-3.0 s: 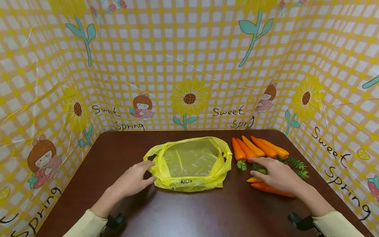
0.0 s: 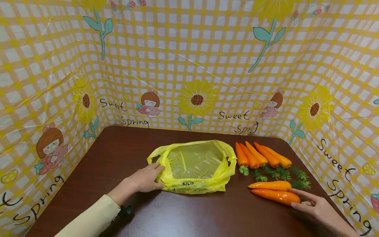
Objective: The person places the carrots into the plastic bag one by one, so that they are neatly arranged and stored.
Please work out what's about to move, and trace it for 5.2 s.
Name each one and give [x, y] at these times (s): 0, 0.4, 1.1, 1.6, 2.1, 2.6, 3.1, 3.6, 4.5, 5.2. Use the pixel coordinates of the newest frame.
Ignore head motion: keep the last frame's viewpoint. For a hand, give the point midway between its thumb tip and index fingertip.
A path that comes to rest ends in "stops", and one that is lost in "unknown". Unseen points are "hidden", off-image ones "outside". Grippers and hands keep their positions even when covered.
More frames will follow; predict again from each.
orange carrot with green leaves: [277, 196] [277, 195] [277, 197] [276, 195] [275, 195] [274, 193] [270, 186] [261, 175] [232, 156] [215, 147]
right hand: [295, 193] [295, 192] [297, 195] [295, 193] [294, 193] [293, 190] [290, 182] [279, 172] [249, 154] [232, 147]

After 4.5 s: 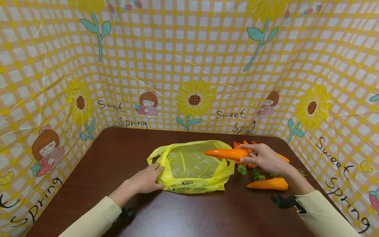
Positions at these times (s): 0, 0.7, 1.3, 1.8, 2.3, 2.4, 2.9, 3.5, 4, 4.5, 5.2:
orange carrot with green leaves: [229, 154] [212, 146] [197, 143] [186, 140] [185, 149] [185, 151] [189, 153] [193, 153] stops
right hand: [247, 153] [230, 146] [216, 143] [205, 140] [203, 148] [204, 150] [206, 153] [210, 151] [212, 150] stops

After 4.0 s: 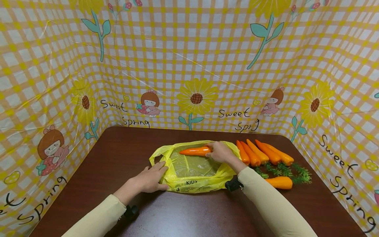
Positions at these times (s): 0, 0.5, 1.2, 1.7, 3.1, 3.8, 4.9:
right hand: [215, 149] [216, 148] [216, 147] [214, 148] [241, 153] [258, 159] [281, 169]

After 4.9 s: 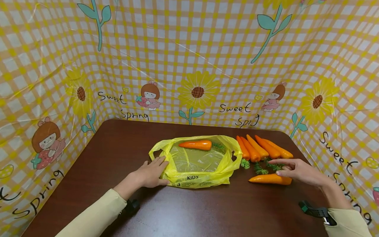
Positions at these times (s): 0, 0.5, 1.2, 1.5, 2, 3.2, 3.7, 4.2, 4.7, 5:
light orange carrot with green leaves: [271, 179] [271, 179] [271, 179] [272, 179] [272, 179] [270, 178] [268, 172] [262, 161] [245, 150] [234, 145]
right hand: [282, 166] [288, 171] [289, 174] [290, 174] [289, 176] [289, 174] [286, 168] [282, 158] [264, 147] [252, 144]

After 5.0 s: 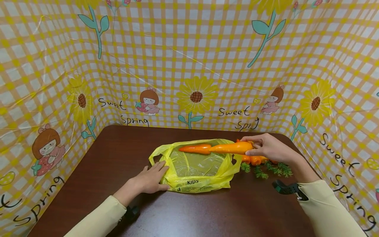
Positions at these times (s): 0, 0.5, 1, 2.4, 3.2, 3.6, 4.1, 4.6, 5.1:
light orange carrot with green leaves: [233, 148] [214, 146] [204, 147] [198, 156] stops
right hand: [251, 147] [234, 144] [224, 145] [216, 154] [215, 154] [215, 153] [220, 148] [234, 143] [247, 141]

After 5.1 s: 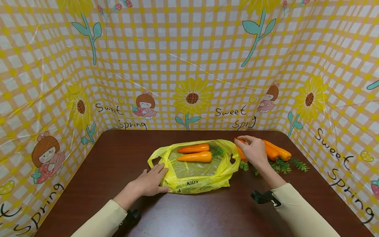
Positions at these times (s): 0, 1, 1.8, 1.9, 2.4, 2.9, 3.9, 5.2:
orange carrot with green leaves: [241, 152] [241, 152] [241, 149] [241, 149] [241, 148] [240, 149] [239, 149] [240, 142]
right hand: [244, 139] [251, 149] [250, 151] [250, 152] [250, 156] [249, 158] [249, 158] [254, 146]

